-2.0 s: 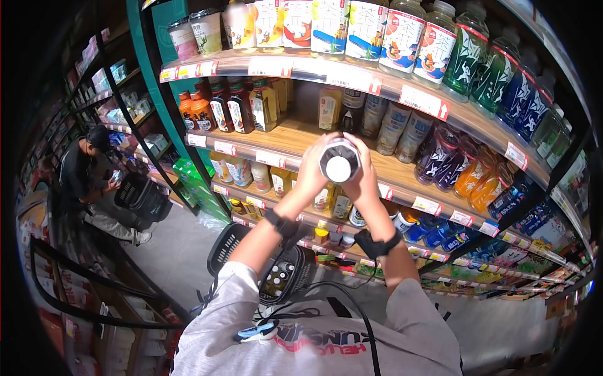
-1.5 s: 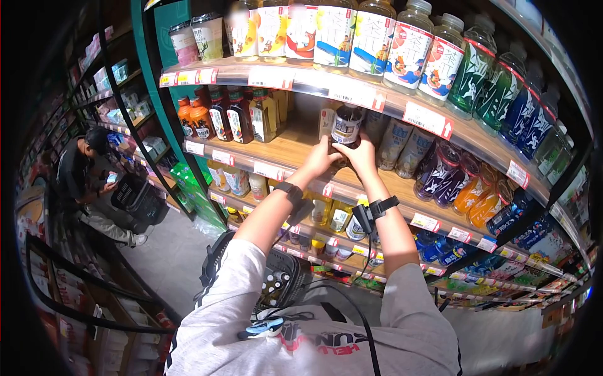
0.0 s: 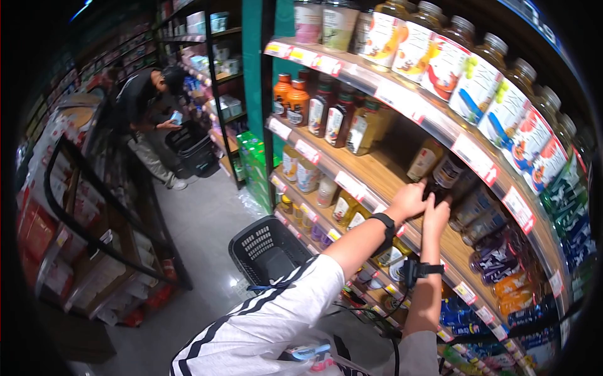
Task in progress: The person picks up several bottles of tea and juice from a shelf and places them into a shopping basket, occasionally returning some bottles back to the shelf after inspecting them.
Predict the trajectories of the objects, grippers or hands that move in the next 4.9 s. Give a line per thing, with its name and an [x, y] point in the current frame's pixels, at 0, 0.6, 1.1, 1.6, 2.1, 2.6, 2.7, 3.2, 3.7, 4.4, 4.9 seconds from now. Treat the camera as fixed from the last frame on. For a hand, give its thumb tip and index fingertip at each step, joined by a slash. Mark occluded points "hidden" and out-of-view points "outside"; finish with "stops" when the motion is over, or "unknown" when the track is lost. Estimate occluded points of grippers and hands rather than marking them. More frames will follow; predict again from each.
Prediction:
yellow tea bottle with butterfly label: hidden hidden [274, 287] [274, 287] [271, 284] [280, 268] [283, 268] [301, 260] [315, 199] [307, 194] [307, 218]
left hand: [430, 197]/[423, 185] [420, 200]/[425, 175] [270, 297]/[269, 295] [274, 284]/[273, 284] [267, 278]/[264, 278] [267, 264]/[269, 248] [268, 265]/[271, 246] [285, 272]/[285, 246] [292, 222]/[290, 180] [277, 228]/[289, 175] [290, 246]/[298, 203]
right hand: [434, 193]/[445, 195] [432, 195]/[449, 193] [299, 293]/[299, 288] [278, 285]/[278, 284] [268, 276]/[268, 274] [284, 251]/[283, 252] [293, 246]/[289, 252] [330, 263]/[326, 254] [296, 200]/[316, 178] [304, 179]/[313, 168] [293, 208]/[309, 193]

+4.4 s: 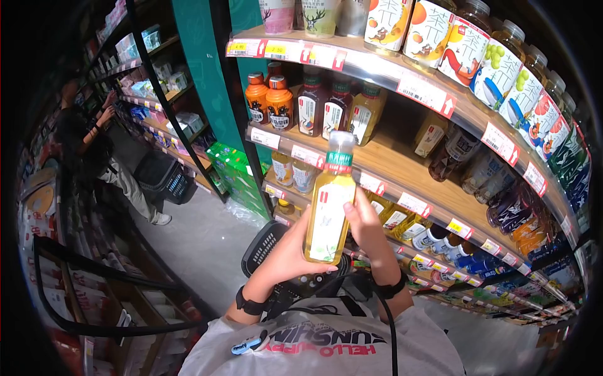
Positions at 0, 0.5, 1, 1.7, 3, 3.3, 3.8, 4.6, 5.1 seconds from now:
yellow tea bottle with butterfly label: [331, 209] [331, 227] [298, 221] [339, 154] [354, 123] [360, 124] stops
left hand: [334, 270]/[320, 205] [338, 271]/[327, 222] [316, 244]/[297, 215] [344, 158]/[332, 129] [358, 148]/[345, 115] [362, 146]/[343, 122] [361, 147]/[341, 128] [265, 263]/[262, 261] [285, 278]/[282, 269]
right hand: [340, 205]/[340, 186] [327, 232]/[335, 208] [298, 237]/[305, 196] [372, 140]/[377, 121] [361, 149]/[368, 131] [358, 152]/[375, 130] [360, 152]/[378, 129] [383, 191]/[391, 174] [364, 253]/[364, 241]

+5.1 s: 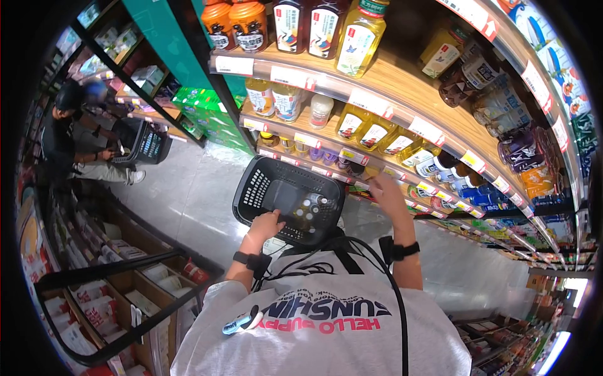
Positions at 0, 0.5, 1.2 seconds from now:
yellow tea bottle with white label: [351, 122] [351, 122] [351, 143]
left hand: [284, 224]/[278, 213] [321, 175]/[320, 158] [359, 155]/[350, 132]
right hand: [371, 188]/[370, 173] [365, 193]/[368, 174] [343, 159]/[351, 132]

